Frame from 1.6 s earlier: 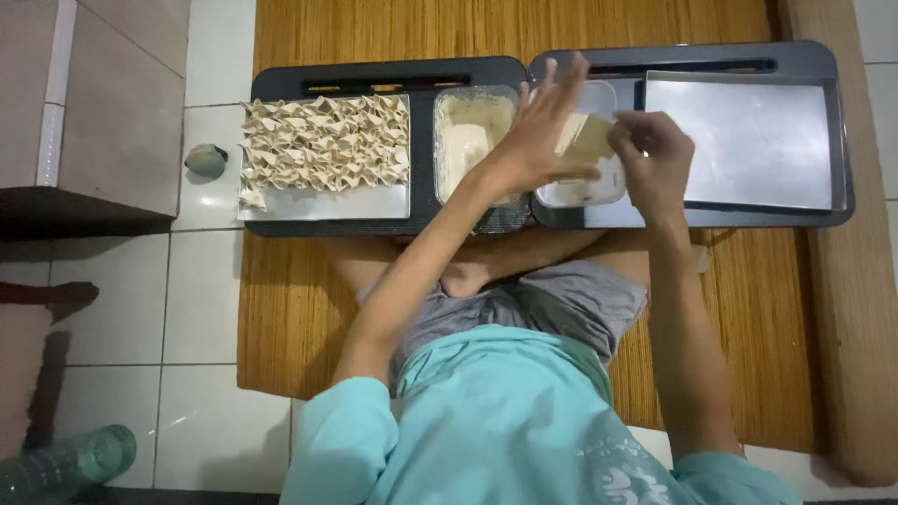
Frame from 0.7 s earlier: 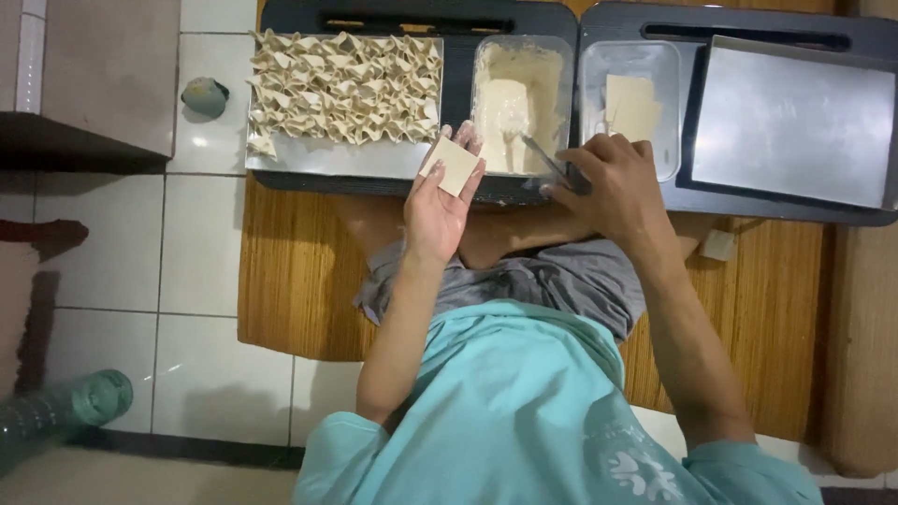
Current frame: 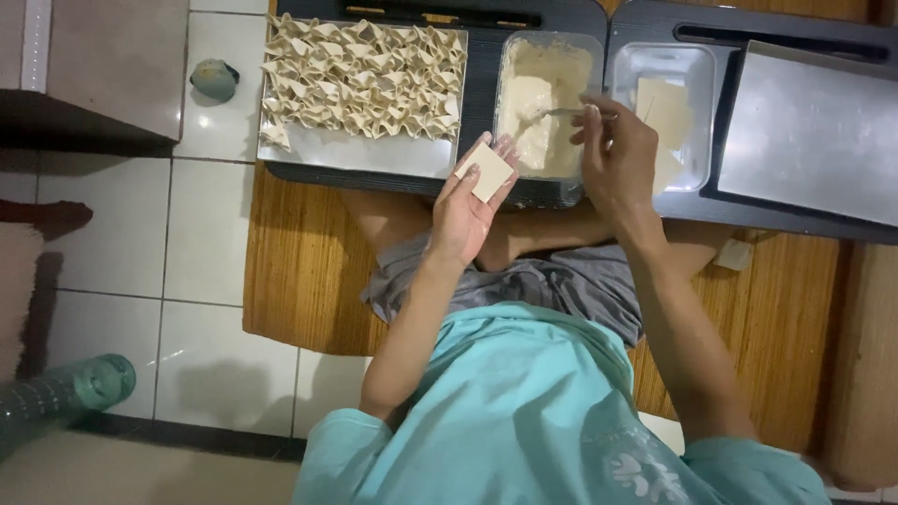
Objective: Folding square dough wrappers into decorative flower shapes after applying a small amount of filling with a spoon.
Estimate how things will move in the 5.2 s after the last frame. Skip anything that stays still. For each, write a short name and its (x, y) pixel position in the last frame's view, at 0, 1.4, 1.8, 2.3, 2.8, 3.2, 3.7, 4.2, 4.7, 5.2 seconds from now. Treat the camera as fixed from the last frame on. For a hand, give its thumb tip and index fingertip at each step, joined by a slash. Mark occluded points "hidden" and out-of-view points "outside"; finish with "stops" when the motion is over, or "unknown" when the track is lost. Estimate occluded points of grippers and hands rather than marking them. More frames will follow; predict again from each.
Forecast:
square dough wrapper: (484, 171) (518, 137) (514, 140) (541, 132) (553, 128) (555, 125) (545, 131) (508, 149) (539, 164) (569, 175)
metal fork: (572, 112) (686, 103) (627, 139) (674, 131) (723, 102) (741, 121) (762, 128) (619, 120) (596, 176) hidden
left hand: (478, 168)/(482, 135) (487, 125)/(512, 99) (487, 129)/(511, 100) (516, 147)/(529, 133) (539, 148)/(546, 123) (541, 144)/(551, 125) (537, 159)/(528, 126) (505, 183)/(489, 134) (538, 201)/(501, 129) (574, 211)/(537, 140)
right hand: (590, 109)/(577, 102) (793, 94)/(743, 98) (701, 130)/(666, 131) (755, 138)/(713, 131) (831, 107)/(792, 99) (864, 131)/(802, 116) outside/(852, 139) (680, 124)/(648, 134) (591, 193)/(602, 156) (599, 190)/(601, 187)

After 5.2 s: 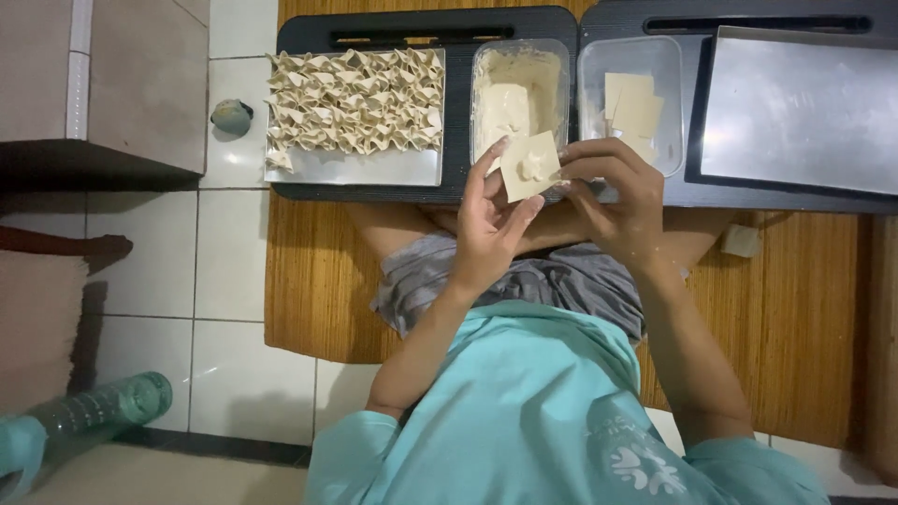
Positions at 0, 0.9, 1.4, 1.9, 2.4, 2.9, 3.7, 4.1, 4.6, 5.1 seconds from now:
square dough wrapper: (530, 166) (544, 171) (550, 166) (551, 167) (560, 159) (546, 161) (540, 164) (534, 167) (537, 166) (540, 161)
left hand: (539, 199)/(498, 136) (545, 186)/(524, 139) (545, 176)/(523, 138) (548, 180)/(525, 139) (555, 189)/(559, 164) (528, 178)/(529, 150) (549, 197)/(510, 126) (546, 196)/(505, 135) (539, 181)/(506, 143) (539, 174)/(509, 142)
right hand: (558, 177)/(560, 174) (559, 178)/(585, 142) (562, 173)/(592, 135) (562, 174)/(590, 136) (563, 162)/(569, 154) (555, 166)/(559, 151) (561, 169)/(571, 134) (558, 172)/(567, 138) (558, 174)/(570, 142) (565, 166)/(578, 153)

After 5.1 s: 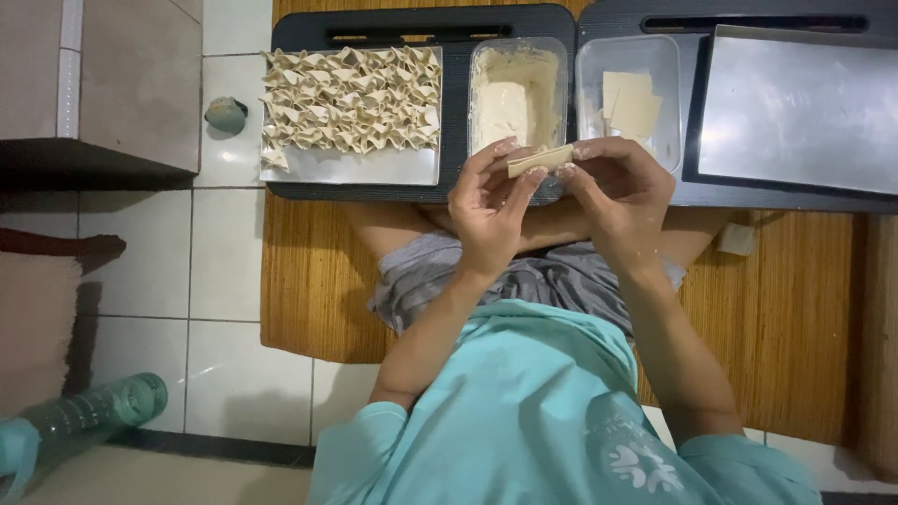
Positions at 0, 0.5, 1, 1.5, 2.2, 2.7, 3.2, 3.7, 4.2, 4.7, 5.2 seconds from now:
square dough wrapper: (540, 160) (543, 165) (547, 180) (555, 194) (567, 174) (531, 165) (527, 158) (527, 163) (518, 163) (534, 185) (541, 196)
left hand: (539, 174)/(509, 141) (544, 177)/(508, 142) (546, 186)/(507, 146) (551, 201)/(519, 155) (534, 185)/(541, 151) (532, 172)/(523, 155) (520, 163)/(511, 154) (519, 169)/(516, 161) (516, 171)/(502, 159) (532, 194)/(520, 189) (535, 209)/(527, 203)
right hand: (565, 165)/(579, 152) (564, 167)/(565, 160) (566, 182)/(573, 174) (562, 209)/(573, 190) (569, 171)/(575, 151) (553, 201)/(568, 179) (557, 165)/(552, 171) (536, 176)/(550, 155) (541, 184)/(552, 179) (540, 192)/(549, 182) (549, 201)/(559, 191)

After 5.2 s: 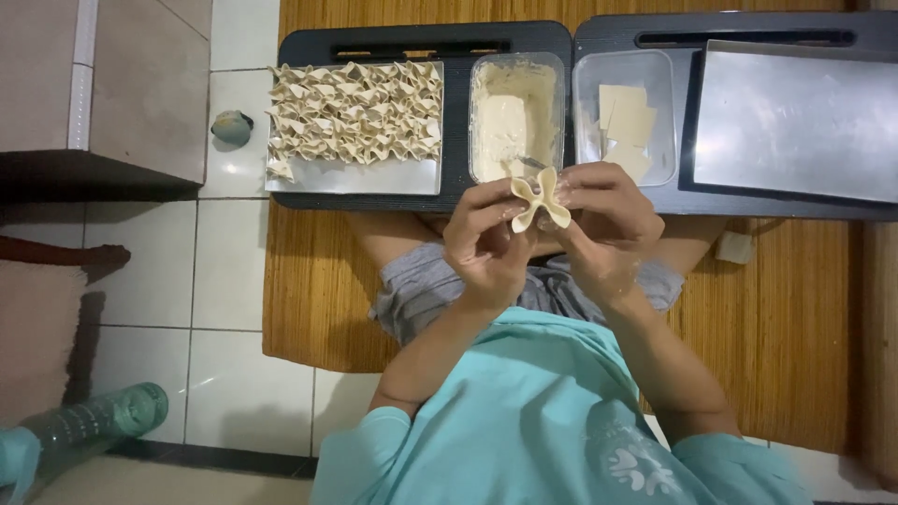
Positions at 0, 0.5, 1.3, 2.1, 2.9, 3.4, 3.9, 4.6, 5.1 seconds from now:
square dough wrapper: (539, 201) (558, 211) (564, 243) (552, 208) (534, 190) (552, 196) (546, 200) (534, 196) (508, 206)
left hand: (534, 213)/(526, 208) (543, 219)/(522, 203) (559, 240)/(527, 210) (544, 219)/(522, 193) (528, 201)/(463, 185) (545, 202)/(499, 171) (537, 208)/(490, 189) (521, 204)/(474, 177) (501, 208)/(452, 190)
right hand: (547, 206)/(557, 196) (558, 207)/(575, 201) (577, 230)/(572, 229) (557, 208)/(559, 200) (548, 205)/(568, 178) (558, 193)/(560, 183) (551, 197)/(550, 190) (537, 194)/(538, 183) (512, 202)/(508, 198)

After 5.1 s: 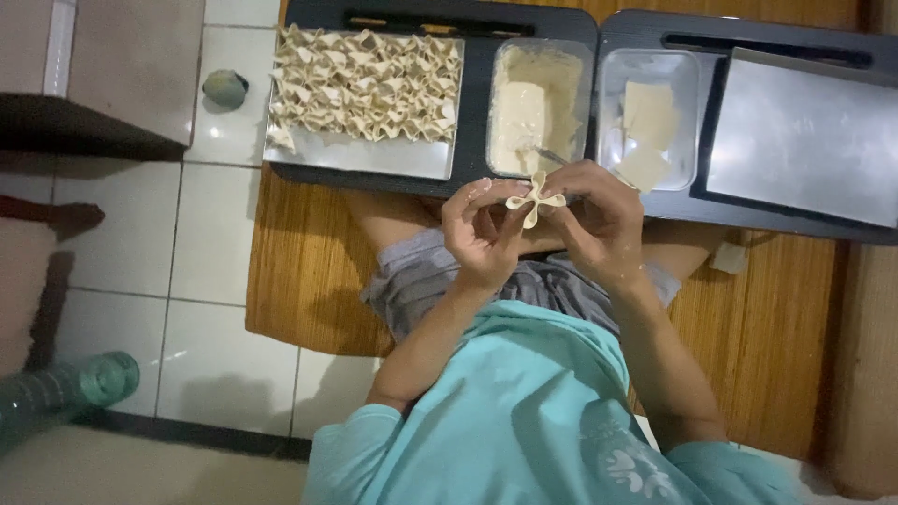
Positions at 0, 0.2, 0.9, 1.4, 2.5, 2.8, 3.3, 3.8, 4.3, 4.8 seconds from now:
square dough wrapper: (535, 201) (490, 196) (354, 151) (302, 136) (306, 143) stops
square dough wrapper: (643, 167) (643, 167) (643, 167) (643, 167) (643, 167) (643, 167) (653, 159) (695, 135) (467, 193) (477, 179)
left hand: (528, 201)/(480, 178) (485, 200)/(438, 186) (328, 190)/(302, 182) (300, 179)/(285, 164) (330, 170)/(309, 153) (324, 160)/(301, 137) (455, 187)/(450, 166) (493, 192)/(503, 163) (452, 177)/(465, 145) (477, 170)/(477, 135)
right hand: (542, 196)/(539, 192) (498, 196)/(503, 185) (350, 158)/(352, 144) (307, 145)/(300, 128) (553, 237)/(543, 223) (695, 154)/(710, 138) (650, 167)/(679, 151) (704, 114)/(703, 122) (588, 211)/(603, 174) (587, 172)/(593, 164)

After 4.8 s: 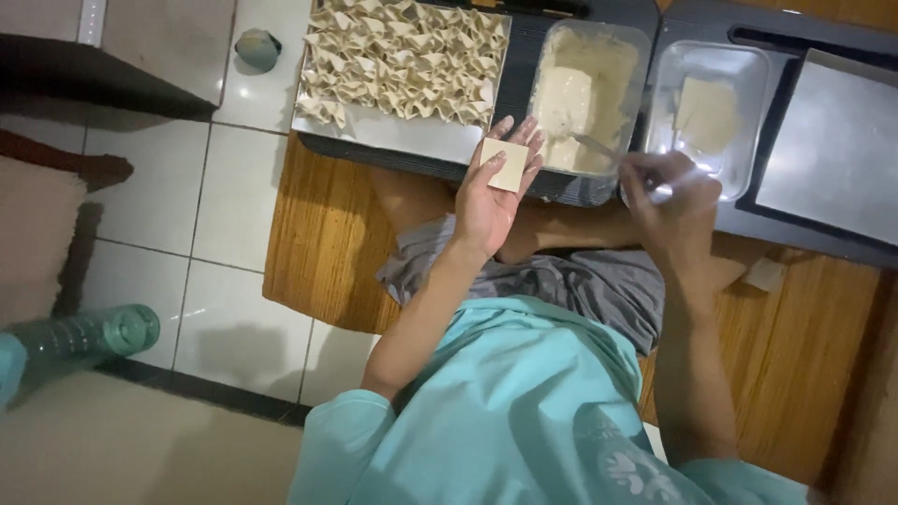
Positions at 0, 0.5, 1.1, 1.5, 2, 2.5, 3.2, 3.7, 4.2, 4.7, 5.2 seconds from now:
square dough wrapper: (502, 166) (506, 167) (503, 165) (534, 146) (549, 132) (571, 134) (574, 133) (572, 127) (547, 124) (541, 141) (573, 167)
metal fork: (606, 151) (606, 115) (708, 79) (773, 70) (673, 141) (694, 143) (759, 124) (775, 118) (816, 83) (612, 168) hidden
left hand: (504, 156)/(508, 119) (508, 157)/(515, 126) (492, 149)/(507, 120) (508, 119)/(542, 99) (492, 107)/(562, 83) (543, 135)/(561, 121) (544, 142)/(548, 117) (544, 139)/(538, 120) (520, 141)/(530, 94) (522, 166)/(511, 116) (567, 195)/(539, 137)
right hand: (620, 169)/(627, 161) (620, 107)/(612, 113) (756, 81)/(726, 105) (880, 79)/(852, 86) (744, 145)/(723, 149) (762, 156)/(740, 157) (859, 134)/(840, 142) (895, 139)/(870, 135) outside (614, 171)/(632, 153) (597, 195)/(608, 182)

